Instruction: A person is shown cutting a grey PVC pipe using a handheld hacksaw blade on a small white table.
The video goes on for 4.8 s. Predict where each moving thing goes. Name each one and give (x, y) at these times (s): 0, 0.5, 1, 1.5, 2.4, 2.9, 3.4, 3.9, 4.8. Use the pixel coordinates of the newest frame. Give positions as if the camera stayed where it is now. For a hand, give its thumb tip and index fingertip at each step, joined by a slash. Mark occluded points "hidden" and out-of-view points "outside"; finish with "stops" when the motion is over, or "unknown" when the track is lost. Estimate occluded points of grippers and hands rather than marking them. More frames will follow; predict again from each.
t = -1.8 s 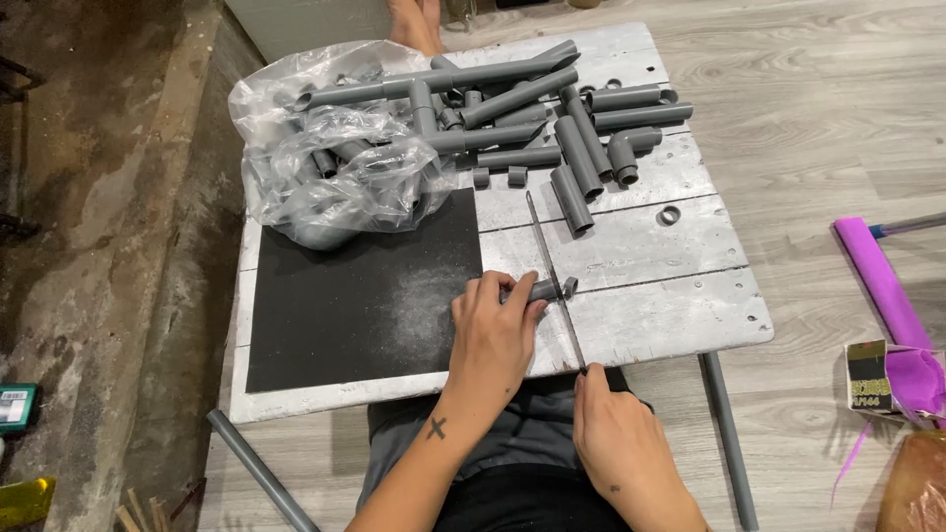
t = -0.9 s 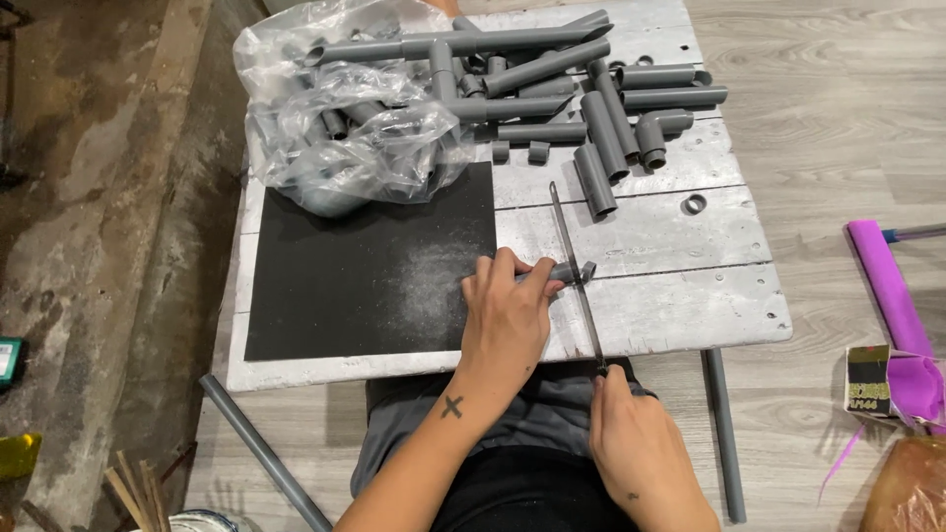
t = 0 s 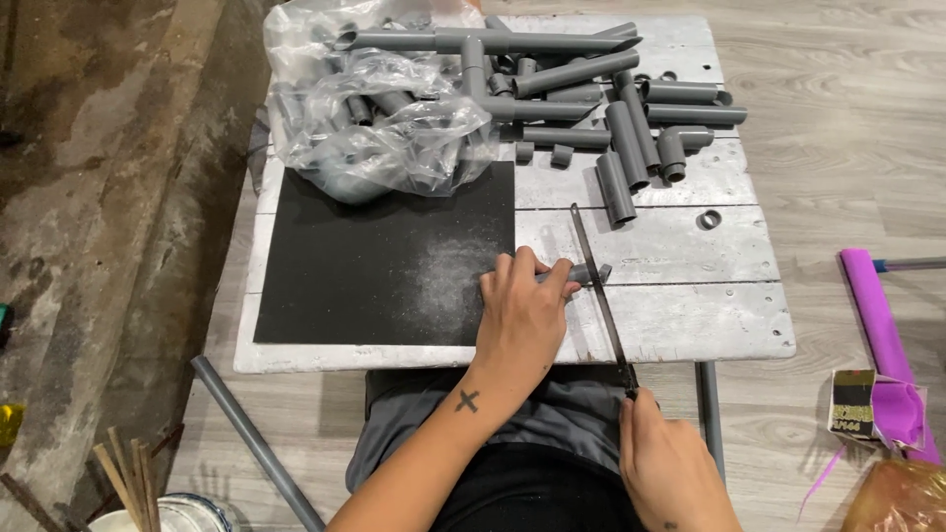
hacksaw blade: (602, 299) (606, 304) (596, 282) (587, 257) (598, 304) (591, 287) (585, 259) (587, 260) (602, 301)
right hand: (624, 409)/(640, 428) (631, 416)/(646, 431) (620, 391)/(630, 397) (608, 347)/(622, 368) (609, 359)/(625, 363) (610, 387)/(628, 378) (613, 358)/(617, 374) (606, 354)/(618, 368) (631, 407)/(641, 399)

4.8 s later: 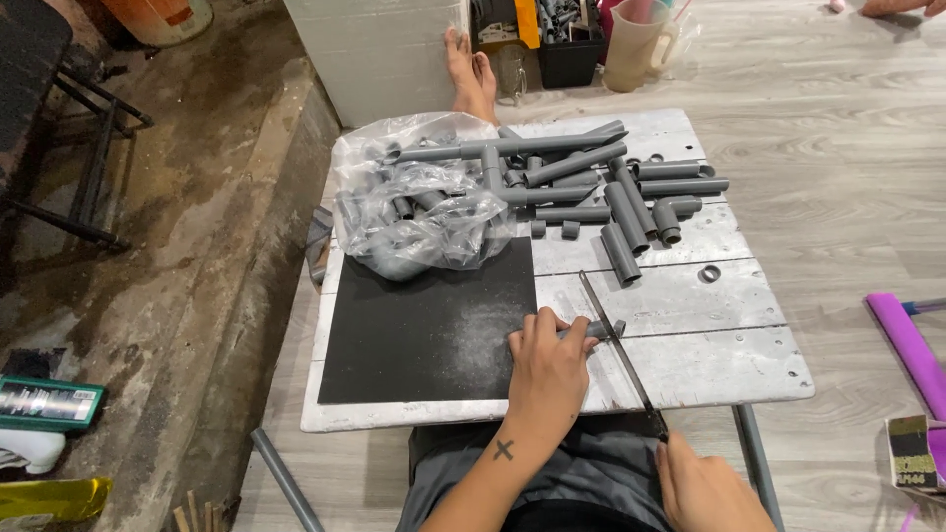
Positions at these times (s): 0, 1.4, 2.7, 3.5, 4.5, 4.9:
hacksaw blade: (619, 352) (595, 307) (601, 322) (624, 361) (609, 331) (596, 304)
right hand: (658, 453)/(668, 447) (630, 391)/(635, 403) (636, 412)/(645, 427) (661, 457)/(689, 464) (640, 423)/(652, 432) (630, 390)/(639, 408)

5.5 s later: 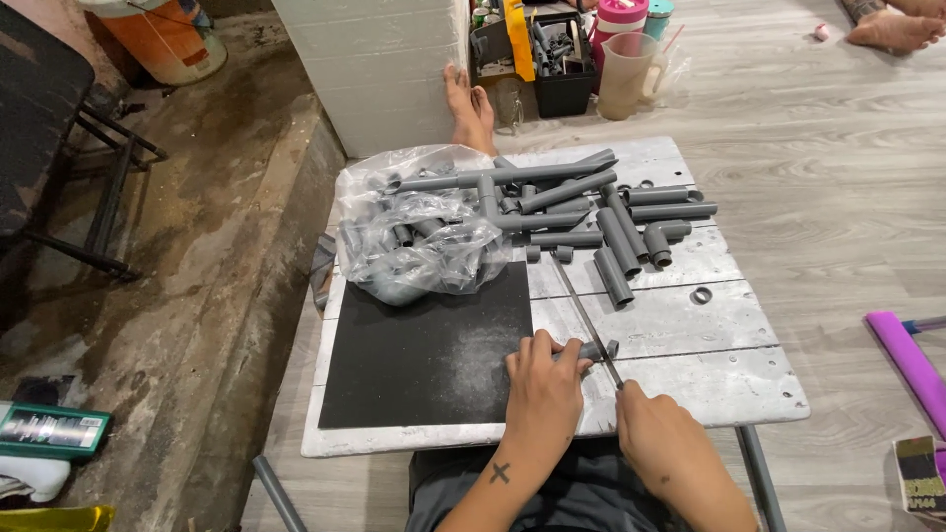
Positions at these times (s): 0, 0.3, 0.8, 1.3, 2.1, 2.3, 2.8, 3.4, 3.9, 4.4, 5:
hacksaw blade: (588, 325) (616, 370) (624, 381) (612, 364) (610, 358) (585, 321) (589, 322) (597, 336) (635, 398) (626, 385) (610, 356)
short grey PVC pipe piece: (584, 352) (585, 349) (585, 349) (586, 349) (585, 348) (584, 349) (583, 347) (583, 347) (584, 345) (583, 345) (574, 331)
left hand: (581, 359)/(574, 357) (581, 357)/(576, 354) (582, 357)/(577, 352) (581, 358)/(576, 351) (582, 357)/(577, 352) (581, 357)/(576, 355) (579, 356)/(574, 353) (581, 358)/(576, 348) (580, 355)/(575, 346) (579, 355)/(575, 345) (543, 359)/(563, 326)
right hand: (627, 409)/(636, 424) (655, 471)/(677, 479) (666, 482)/(691, 491) (653, 468)/(662, 454) (652, 454)/(665, 463) (625, 400)/(635, 417) (631, 407)/(643, 426) (636, 423)/(652, 438) (681, 508)/(691, 490) (671, 496)/(682, 471) (656, 444)/(665, 439)

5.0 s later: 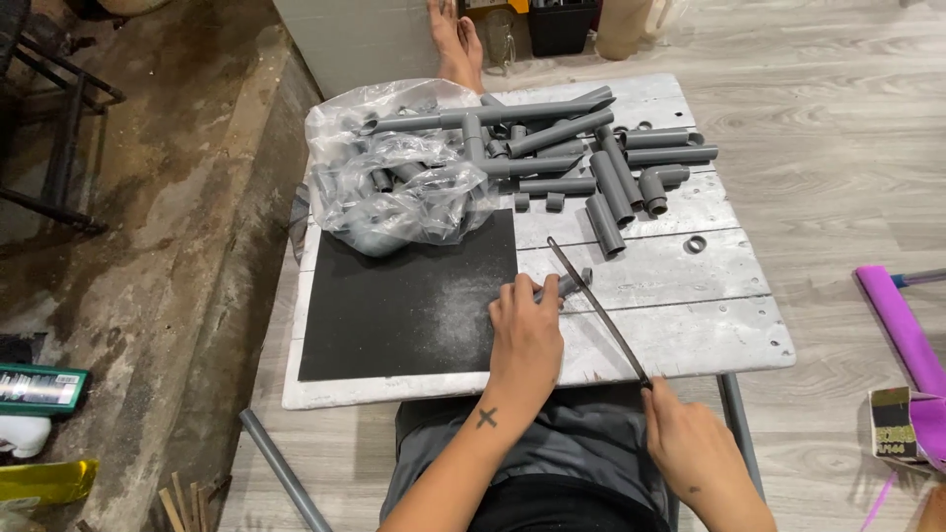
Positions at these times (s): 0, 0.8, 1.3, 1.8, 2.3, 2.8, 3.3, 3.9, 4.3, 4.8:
hacksaw blade: (599, 310) (595, 331) (596, 343) (589, 328) (575, 294) (583, 322) (590, 327) (591, 336) (586, 327) (580, 303)
short grey PVC pipe piece: (563, 285) (562, 301) (567, 309) (566, 308) (563, 309) (563, 303) (565, 307) stops
left hand: (530, 313)/(551, 279) (539, 320)/(552, 296) (563, 317)/(559, 309) stops
right hand: (643, 396)/(651, 391) (648, 470)/(643, 414) (648, 497)/(638, 444) (635, 493)/(622, 420) (619, 456)/(605, 370) (617, 495)/(609, 409) (649, 509)/(626, 414) (640, 512)/(622, 421) (642, 501)/(621, 410) (629, 461)/(615, 386)

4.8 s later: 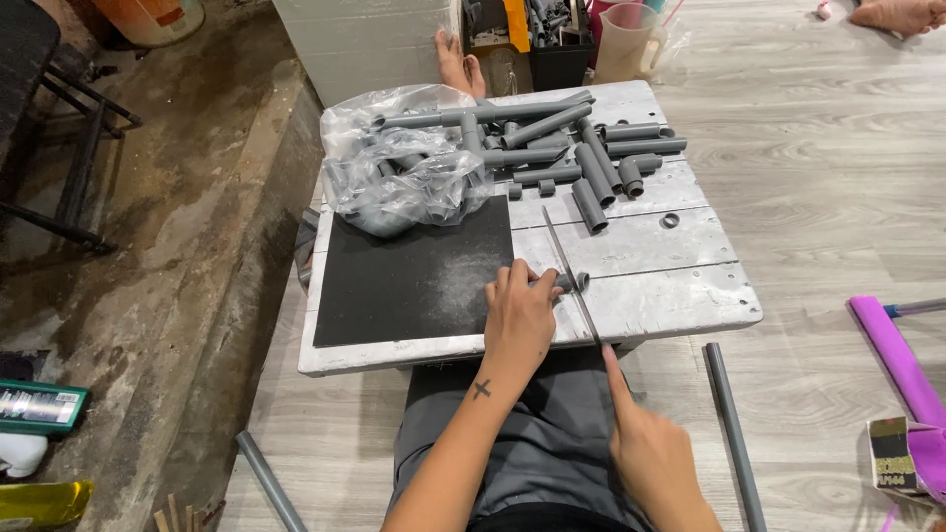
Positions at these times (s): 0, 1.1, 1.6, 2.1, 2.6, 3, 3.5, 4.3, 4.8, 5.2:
hacksaw blade: (572, 279) (572, 275) (667, 299) (631, 294) (593, 288) (595, 298) (585, 283) (583, 281) (590, 299) (578, 264)
short grey PVC pipe piece: (559, 282) (558, 282) (634, 291) (619, 301) (581, 294) (577, 290) stops
left hand: (552, 288)/(552, 283) (552, 290)/(552, 277) (609, 300)/(621, 287) (600, 309)/(604, 296) (572, 302)/(576, 288) (574, 297)/(571, 291) stops
right hand: (625, 424)/(607, 353) (615, 417)/(604, 347) (667, 446)/(674, 399) unknown

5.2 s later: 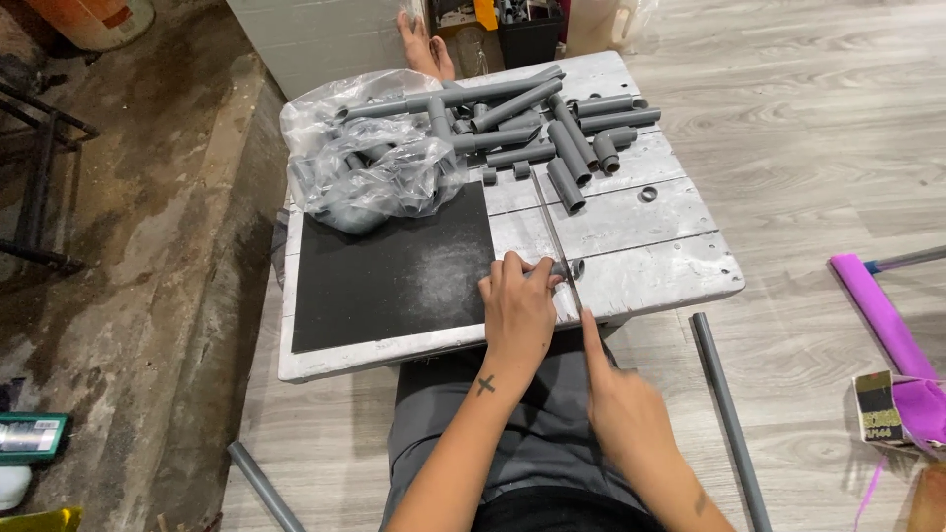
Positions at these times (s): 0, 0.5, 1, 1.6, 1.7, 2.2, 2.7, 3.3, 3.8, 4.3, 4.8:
hacksaw blade: (559, 245) (555, 241) (556, 236) (562, 251) (564, 259) (565, 260) (561, 256) (551, 227) (554, 234) (559, 255) (562, 245)
right hand: (608, 393)/(588, 314) (604, 386)/(585, 311) (593, 365)/(579, 290) (607, 402)/(590, 320) (612, 413)/(594, 332) (612, 408)/(593, 332) (608, 402)/(593, 325) (601, 363)/(580, 287) (603, 364)/(581, 288) (596, 401)/(583, 319) (613, 387)/(588, 312)

